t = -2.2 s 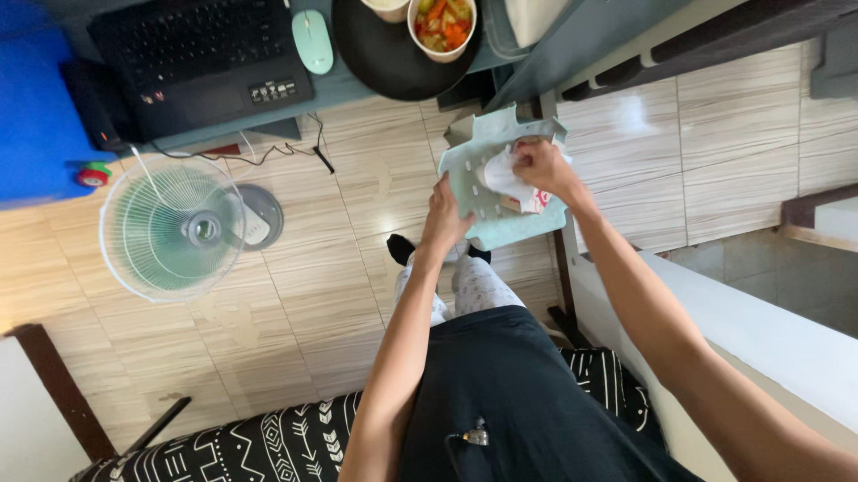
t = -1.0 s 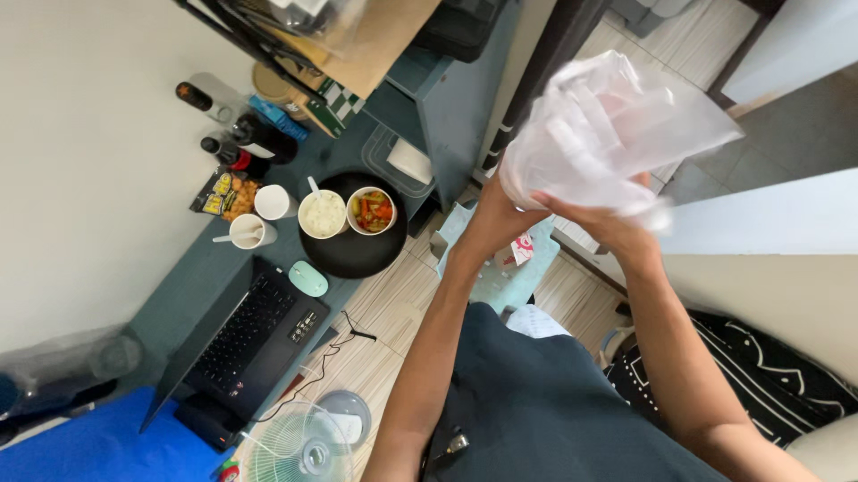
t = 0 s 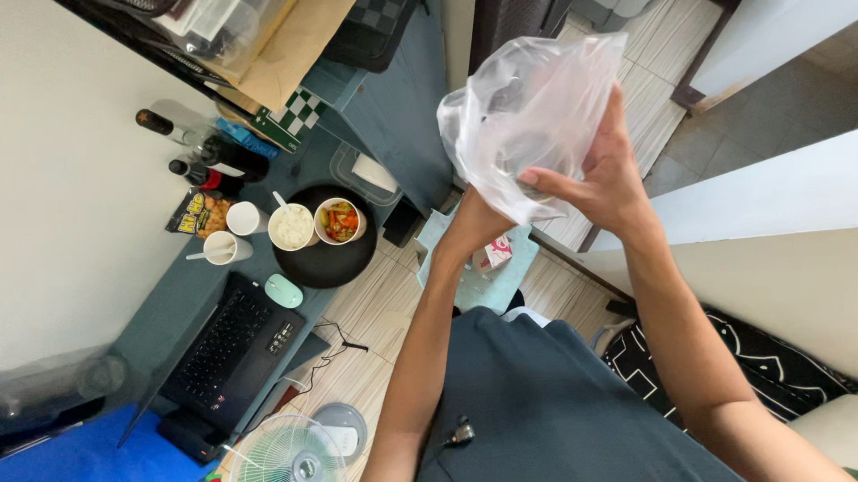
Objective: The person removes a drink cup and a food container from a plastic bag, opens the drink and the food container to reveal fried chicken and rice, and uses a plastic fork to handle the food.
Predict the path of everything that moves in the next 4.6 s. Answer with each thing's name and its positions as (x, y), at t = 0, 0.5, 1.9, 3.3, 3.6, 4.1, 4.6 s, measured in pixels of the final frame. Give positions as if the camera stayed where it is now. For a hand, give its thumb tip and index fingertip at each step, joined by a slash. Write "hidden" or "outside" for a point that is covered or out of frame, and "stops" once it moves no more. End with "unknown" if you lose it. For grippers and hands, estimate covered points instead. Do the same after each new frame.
clear plastic bag: (530, 123) (529, 127) (512, 198) (331, 273) (248, 315) (49, 317) (44, 293)
red and white paper drink cup: (523, 158) (520, 154) (541, 171) (322, 271) (201, 274) (76, 253) (81, 250)
clear plastic cup lid: hidden hidden (543, 165) (325, 261) (201, 263) (74, 245) (82, 242)
left hand: (536, 206)/(526, 181) (541, 194)/(527, 154) (502, 210)/(505, 180) (343, 295)/(334, 285) (271, 328)/(255, 319) (89, 316)/(64, 341) (78, 296)/(54, 324)
right hand: (524, 184)/(588, 66) (513, 196)/(522, 150) (558, 215)/(518, 130) (350, 298)/(285, 252) (229, 290)/(162, 254) (104, 269)/(40, 232) (106, 270)/(48, 230)

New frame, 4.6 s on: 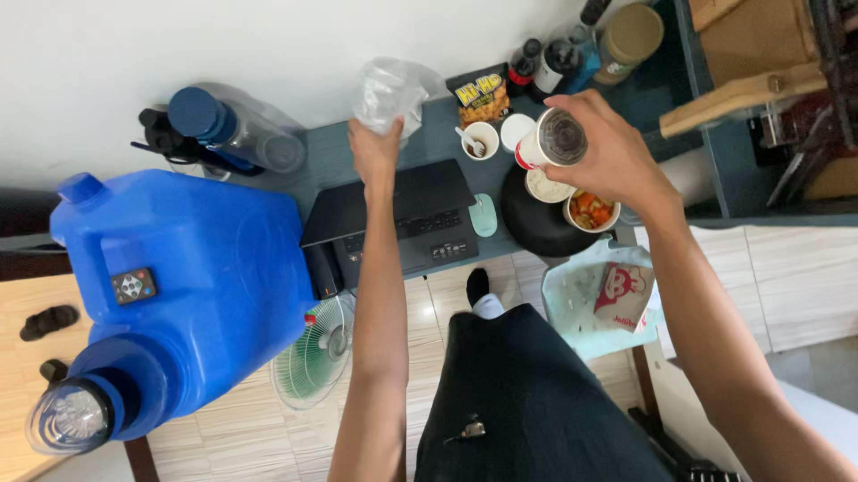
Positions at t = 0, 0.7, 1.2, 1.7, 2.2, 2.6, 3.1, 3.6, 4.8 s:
clear plastic bag: (389, 96) (674, 373) outside outside outside stops
red and white paper drink cup: (551, 141) outside outside outside outside outside outside outside outside
clear plastic cup lid: (562, 137) outside outside outside outside outside outside outside outside
left hand: (402, 119)/(358, 120) (649, 389)/(635, 348) outside/(694, 478) outside outside outside outside outside outside
right hand: (545, 173)/(550, 100) outside outside outside outside outside outside outside outside

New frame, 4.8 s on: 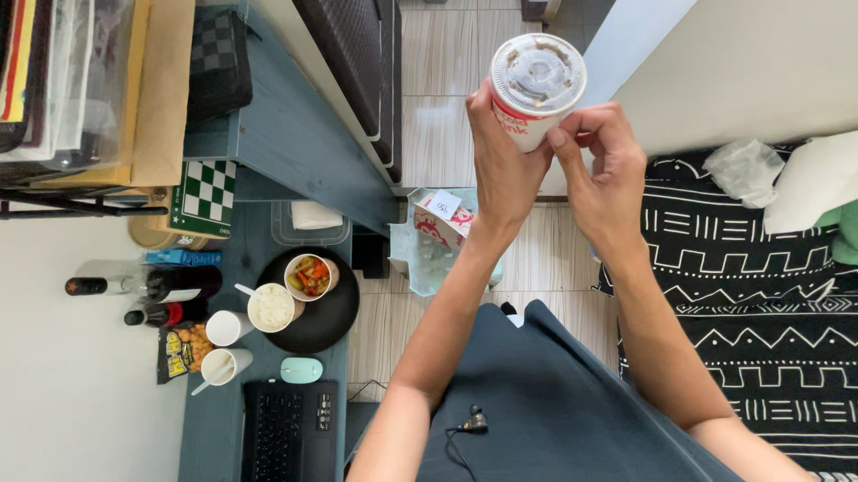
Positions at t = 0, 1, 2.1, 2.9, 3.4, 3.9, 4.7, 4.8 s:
red and white paper drink cup: (534, 96) (519, 89) (533, 97) (516, 70) (526, 66) (531, 69) (551, 125) (556, 131)
clear plastic cup lid: (538, 74) (522, 65) (537, 69) (518, 31) (531, 32) (535, 36) (555, 112) (561, 119)
strip of clear tape: hidden hidden hidden hidden (543, 137) (565, 139) (659, 50) (657, 34)
left hand: (565, 127)/(495, 76) (545, 121)/(479, 74) (544, 132)/(504, 52) (543, 88)/(485, 32) (562, 84)/(490, 21) (554, 85)/(498, 29) (584, 157)/(536, 78) (586, 168)/(540, 86)
right hand: (552, 132)/(563, 127) (542, 131)/(547, 128) (551, 149)/(566, 148) (524, 138)/(544, 131) (556, 116)/(553, 119) (579, 115)/(572, 125) (701, 18)/(707, 68) (697, 1)/(721, 50)

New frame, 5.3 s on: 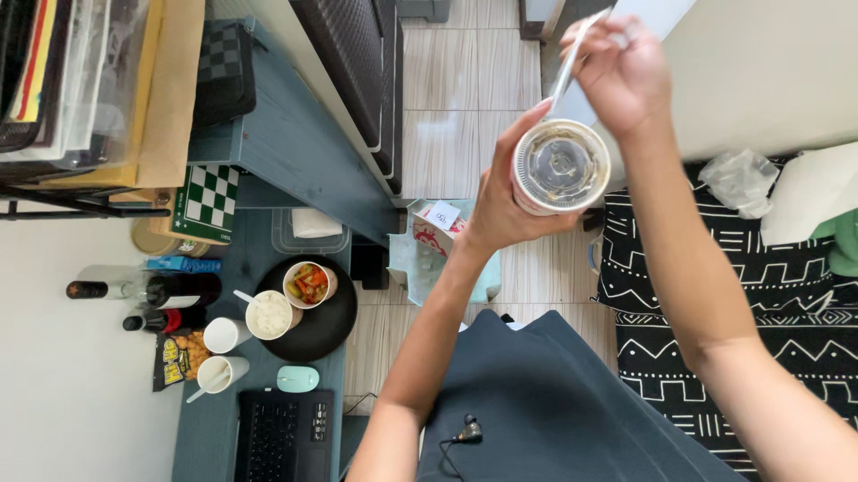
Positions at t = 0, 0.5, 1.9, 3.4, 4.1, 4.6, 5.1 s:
red and white paper drink cup: (558, 170) (549, 155) (779, 112) (378, 208) (165, 345) (151, 333) (185, 272)
clear plastic cup lid: (562, 165) (534, 162) (670, 167) (387, 179) (219, 285) (204, 287) (211, 214)
strip of clear tape: (574, 54) (576, 112) hidden hidden hidden hidden hidden
left hand: (582, 215)/(537, 110) (580, 182)/(538, 102) (795, 138)/(779, 68) (406, 199)/(357, 201) (184, 330)/(136, 354) (166, 318)/(127, 338) (212, 254)/(156, 272)
right hand: (617, 14)/(621, 33) (604, 108)/(597, 117) (751, 183)/(749, 179) (375, 255)/(333, 230) (145, 395)/(87, 401) (113, 384)/(69, 386) (92, 258)/(93, 261)

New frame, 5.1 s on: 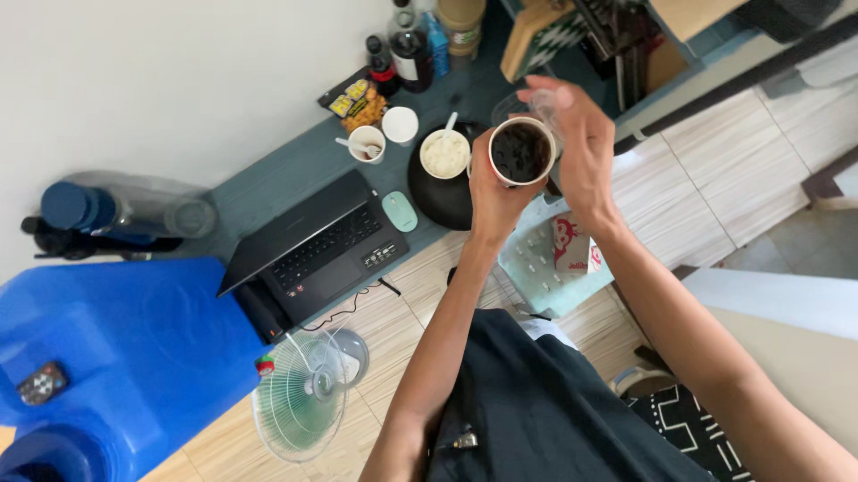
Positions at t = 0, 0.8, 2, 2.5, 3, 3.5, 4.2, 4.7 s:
red and white paper drink cup: (520, 153) (462, 181) (421, 112) (408, 60) (410, 77) (406, 78) (403, 81) hidden
clear plastic cup lid: (531, 110) (498, 217) (455, 183) stops
left hand: (550, 168)/(509, 127) (487, 191)/(438, 160) (431, 112)/(393, 87) (389, 112)/(340, 81) (388, 108)/(353, 78) (393, 156)/(375, 146) (394, 173)/(374, 152) (371, 144)/(334, 147)
right hand: (556, 96)/(530, 85) (503, 194)/(486, 200) (399, 127)/(363, 73) (399, 71)/(371, 30) (400, 82)/(380, 49) (396, 82)/(378, 47) (393, 86)/(377, 50) (380, 93)/(363, 54)

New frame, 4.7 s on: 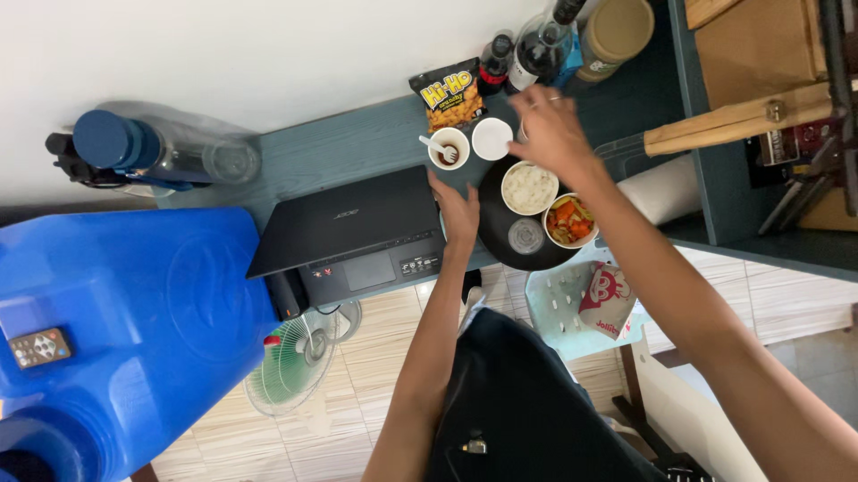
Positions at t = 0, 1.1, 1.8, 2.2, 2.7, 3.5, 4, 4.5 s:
clear plastic cup lid: (526, 236) (526, 236) (526, 236) (518, 233) (551, 264) outside outside outside
left hand: (471, 186)/(430, 172) (470, 167)/(435, 153) (533, 257)/(512, 218) (533, 257)/(515, 219) (584, 321)/(566, 277) outside outside outside
right hand: (514, 150)/(516, 99) (500, 165)/(483, 118) (569, 240)/(566, 237) (577, 278)/(572, 273) (599, 300)/(591, 287) outside outside outside

